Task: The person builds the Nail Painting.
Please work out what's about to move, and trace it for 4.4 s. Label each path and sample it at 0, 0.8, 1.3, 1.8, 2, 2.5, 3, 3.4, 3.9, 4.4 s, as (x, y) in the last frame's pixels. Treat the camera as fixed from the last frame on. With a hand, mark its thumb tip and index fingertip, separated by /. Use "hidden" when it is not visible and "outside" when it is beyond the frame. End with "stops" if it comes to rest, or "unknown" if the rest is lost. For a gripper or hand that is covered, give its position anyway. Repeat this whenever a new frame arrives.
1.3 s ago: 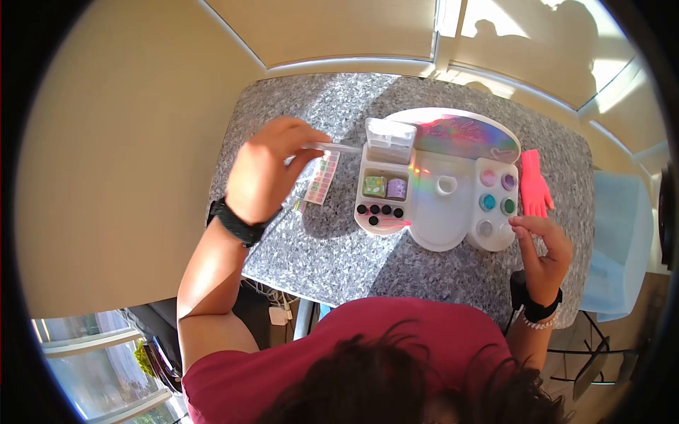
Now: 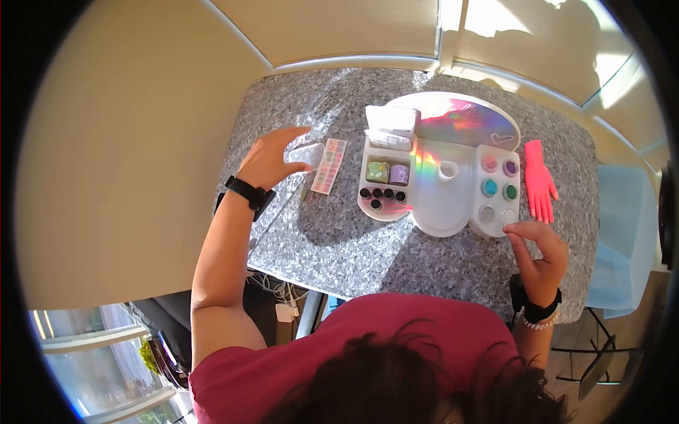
colorful nail sticker sheet: (329, 166) (329, 166) (336, 163) (340, 164) (338, 164) (382, 141) (383, 140) (389, 141) stops
clear plastic packet: (306, 157) (369, 143) (383, 131) hidden hidden hidden hidden hidden hidden hidden
small thin nail tool: (304, 191) (304, 191) (304, 191) (304, 191) (303, 192) (299, 193) (298, 194) (308, 194) (376, 154) hidden
left hand: (306, 165)/(306, 127) (348, 159)/(329, 130) (332, 184)/(312, 156) (329, 184)/(314, 162) (329, 180)/(312, 161) (344, 185)/(331, 166) (307, 198)/(296, 186) (313, 193)/(304, 189) (360, 150)/(361, 145) (366, 147)/(369, 144)
right hand: (512, 233)/(513, 225) (392, 142)/(383, 130) (402, 141)/(402, 134) (396, 144)/(396, 132) (397, 152)/(393, 141) (401, 142)/(403, 130) (409, 136)/(407, 131) (409, 142)/(417, 109) (491, 192)/(518, 154) (525, 200)/(546, 174)

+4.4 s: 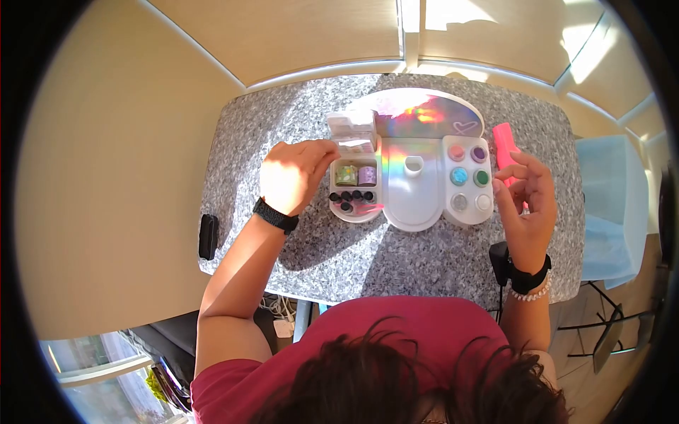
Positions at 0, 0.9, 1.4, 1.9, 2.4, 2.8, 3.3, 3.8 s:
white nail salon station: (411, 162) (412, 165) (417, 165) (414, 163) (415, 146) (422, 145) stops
pink practice hand: (506, 157) (514, 161) (462, 176) (428, 160) (426, 151) (427, 157) stops
left hand: (331, 154)/(333, 150) (330, 164)/(333, 130) (347, 200)/(340, 162) (349, 198)/(341, 161) (336, 167)/(331, 146) (316, 180)/(323, 160) (278, 177)/(289, 206) (283, 176)/(293, 207)
right hand: (495, 182)/(512, 153) (509, 181)/(524, 147) (473, 193)/(463, 154) (430, 197)/(433, 161) (430, 170)/(450, 134) (514, 166)/(499, 156) (544, 181)/(534, 199) (540, 181)/(531, 211)

